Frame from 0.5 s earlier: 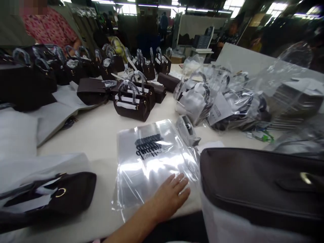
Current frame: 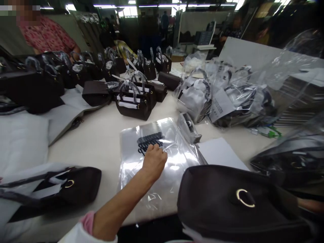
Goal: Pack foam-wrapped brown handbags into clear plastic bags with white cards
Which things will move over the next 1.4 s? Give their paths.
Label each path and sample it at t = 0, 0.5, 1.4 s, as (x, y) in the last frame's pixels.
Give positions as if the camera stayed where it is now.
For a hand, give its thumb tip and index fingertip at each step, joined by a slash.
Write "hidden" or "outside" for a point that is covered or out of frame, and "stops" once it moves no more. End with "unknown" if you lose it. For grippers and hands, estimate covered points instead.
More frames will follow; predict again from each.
foam-wrapped brown handbag: hidden (203, 197) (174, 165)
clear plastic bag: (157, 165) (155, 163) (157, 157)
left hand: (164, 156)/(162, 160) (173, 158)/(172, 161) (171, 177)/(174, 170)

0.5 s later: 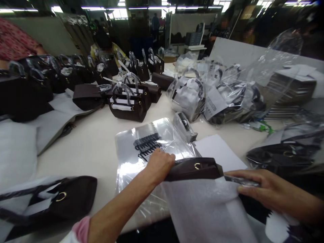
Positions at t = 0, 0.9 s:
foam-wrapped brown handbag: (202, 196) (172, 166)
clear plastic bag: (152, 165) (154, 159)
left hand: (170, 159)/(170, 161) (169, 178)/(172, 171)
right hand: (243, 183)/(238, 166) (201, 174)/(205, 187)

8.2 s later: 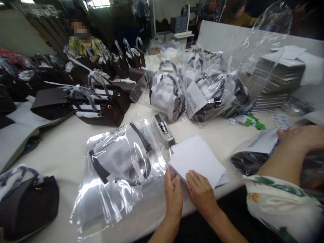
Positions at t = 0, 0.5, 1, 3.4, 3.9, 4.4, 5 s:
foam-wrapped brown handbag: (122, 155) (122, 155) (122, 155) (122, 155) (120, 155) (119, 148) (118, 146)
clear plastic bag: (119, 177) (119, 177) (114, 177) (121, 177) (115, 172) (113, 167) (113, 164)
white card: (197, 161) (198, 188) (163, 214) (116, 150) (114, 146) (113, 140) (112, 137)
white card with brown back: hidden hidden hidden hidden (166, 203) (144, 175) (135, 158)
left hand: (175, 176)/(169, 167) (175, 189)/(174, 200) (111, 221)/(107, 217) (154, 198)/(158, 191) (133, 179)/(136, 175) (129, 173)/(128, 167) (125, 170)/(124, 164)

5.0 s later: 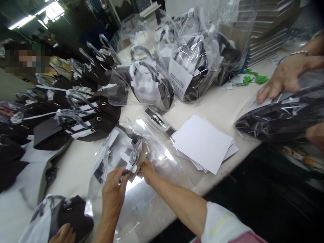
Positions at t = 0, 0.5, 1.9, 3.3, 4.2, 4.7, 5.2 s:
foam-wrapped brown handbag: (117, 154) (123, 159) (116, 170) (94, 174) (120, 176) (106, 151) (140, 116)
clear plastic bag: (119, 172) (122, 178) (115, 191) (40, 199) (94, 177) (99, 145) (133, 108)
white card: (105, 148) (109, 155) (95, 166) hidden hidden hidden hidden
white card with brown back: (141, 159) hidden hidden (8, 218) hidden hidden hidden
left hand: (129, 175)/(127, 169) (139, 181)/(138, 173) (65, 206)/(70, 191) outside/(7, 194) (87, 173)/(90, 163) unknown
right hand: (138, 160)/(137, 160) (149, 168)/(151, 173) (150, 183)/(154, 188) (44, 131)/(38, 141) (63, 148)/(74, 171) outside outside

